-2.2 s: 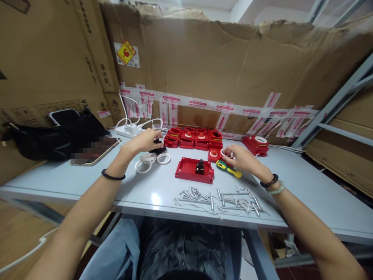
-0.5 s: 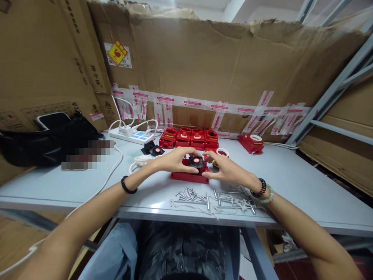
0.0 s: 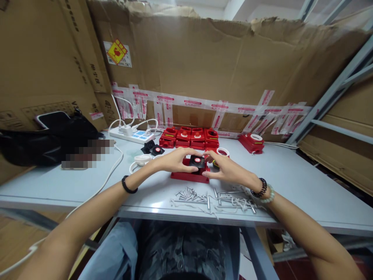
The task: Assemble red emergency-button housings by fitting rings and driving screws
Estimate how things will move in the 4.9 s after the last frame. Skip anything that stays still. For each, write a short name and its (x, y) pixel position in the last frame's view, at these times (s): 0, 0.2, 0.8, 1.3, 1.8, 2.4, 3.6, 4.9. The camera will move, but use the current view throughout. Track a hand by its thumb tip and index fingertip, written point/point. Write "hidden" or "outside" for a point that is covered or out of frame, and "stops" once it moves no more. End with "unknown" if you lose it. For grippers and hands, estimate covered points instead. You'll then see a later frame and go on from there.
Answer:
left hand: (197, 171)/(205, 157) (197, 170)/(205, 157) (196, 170)/(204, 156) (158, 142)/(157, 138) (143, 154)/(136, 153) (195, 161)/(201, 153) (198, 165)/(202, 159) (182, 140)/(184, 138)
right hand: (204, 175)/(201, 155) (204, 175)/(201, 156) (204, 175)/(201, 155) (207, 167)/(202, 153) (206, 169)/(202, 151) (206, 172)/(203, 151) (206, 175)/(204, 150) (214, 164)/(211, 148)

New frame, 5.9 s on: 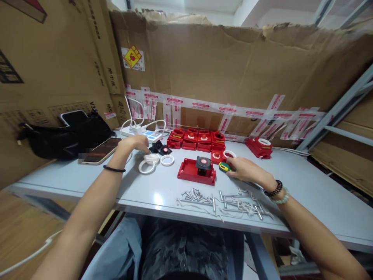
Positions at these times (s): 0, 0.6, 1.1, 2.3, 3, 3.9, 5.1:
red housing cover with white ring: (224, 157) (225, 158) (228, 150) (198, 160) (198, 162) (197, 165) (199, 166)
green and yellow screwdriver: (226, 168) (237, 148) (244, 144) (218, 163) (217, 167) (217, 168) (243, 158)
left hand: (148, 153)/(146, 148) (182, 144)/(181, 142) (182, 144)/(183, 142) (200, 173)/(208, 153) (198, 175)/(207, 155) (198, 179)/(205, 159) (199, 182)/(204, 157)
right hand: (229, 171)/(230, 169) (231, 153)/(234, 150) (230, 150)/(238, 149) (209, 173)/(205, 163) (209, 174)/(204, 164) (210, 175)/(202, 165) (250, 135)/(241, 150)

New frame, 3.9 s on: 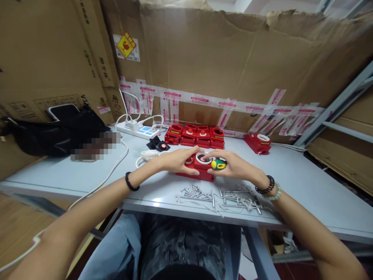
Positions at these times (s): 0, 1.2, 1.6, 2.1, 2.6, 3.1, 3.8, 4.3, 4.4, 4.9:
green and yellow screwdriver: (220, 164) (251, 154) (225, 162) (221, 166) (249, 145) (247, 142) (238, 142) (235, 142) (234, 142) (228, 140)
silver screw: hidden hidden hidden (198, 189) (216, 163) (217, 159) (213, 157) stops
right hand: (210, 171)/(202, 161) (253, 130)/(243, 146) (218, 151)/(224, 157) (216, 154)/(221, 160) (251, 132)/(253, 139) (250, 129)/(254, 136) (240, 129)/(244, 136) (237, 130)/(240, 137) (235, 131)/(238, 138) (226, 127)/(230, 132)

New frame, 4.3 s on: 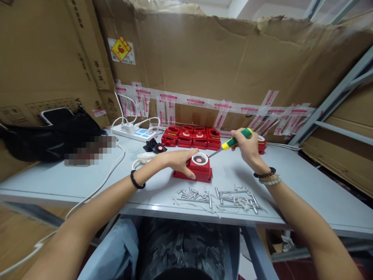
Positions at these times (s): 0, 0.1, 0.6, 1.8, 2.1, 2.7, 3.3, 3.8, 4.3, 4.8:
green and yellow screwdriver: (230, 143) (229, 143) (223, 141) (213, 134) (214, 135) stops
left hand: (195, 179)/(200, 155) (195, 179)/(199, 153) (195, 179)/(198, 150) (203, 172)/(202, 152) stops
right hand: (231, 131)/(235, 138) (230, 132)/(233, 139) (221, 129)/(224, 133) (209, 128)/(208, 121) (210, 127)/(209, 121) (213, 128)/(208, 117) (213, 123)/(214, 123) (212, 125)/(211, 121) (214, 124)/(209, 114) (213, 127)/(210, 120)

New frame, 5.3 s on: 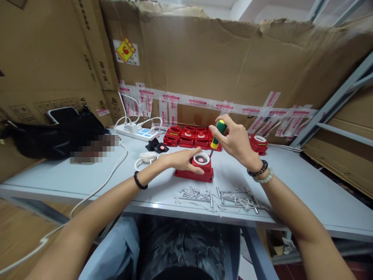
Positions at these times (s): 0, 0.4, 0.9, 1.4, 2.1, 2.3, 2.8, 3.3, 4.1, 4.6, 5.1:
green and yellow screwdriver: (217, 137) (218, 137) (218, 138) (218, 138) (215, 137) (217, 138) (217, 140) (219, 138) (216, 138) (215, 167) (212, 167)
right hand: (213, 127)/(214, 122) (213, 128)/(217, 124) (216, 124)/(218, 125) (215, 124)/(215, 125) (216, 125)/(209, 119) (215, 123)/(216, 124) (216, 131)/(209, 125) (214, 123)/(219, 127) (210, 133)/(217, 127) (211, 159)/(217, 147) (209, 161)/(214, 150)

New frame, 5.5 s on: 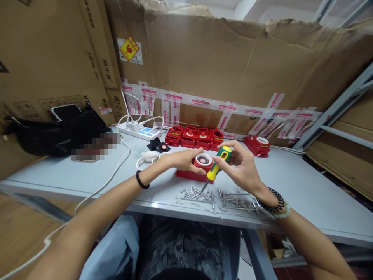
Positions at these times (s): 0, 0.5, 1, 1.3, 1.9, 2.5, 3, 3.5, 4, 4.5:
green and yellow screwdriver: (215, 168) (218, 165) (223, 159) (224, 157) (237, 147) (233, 149) (234, 148) (229, 150) (223, 151) (230, 149)
silver screw: (199, 194) (198, 191) (200, 187) (201, 185) (212, 173) stops
right hand: (213, 162)/(219, 150) (217, 158)/(224, 146) (226, 144)/(231, 139) (226, 143)/(232, 139) (240, 134)/(247, 129) (234, 138)/(241, 132) (232, 138)/(241, 134) (229, 140)/(234, 128) (225, 146)/(222, 127) (234, 139)/(237, 124)

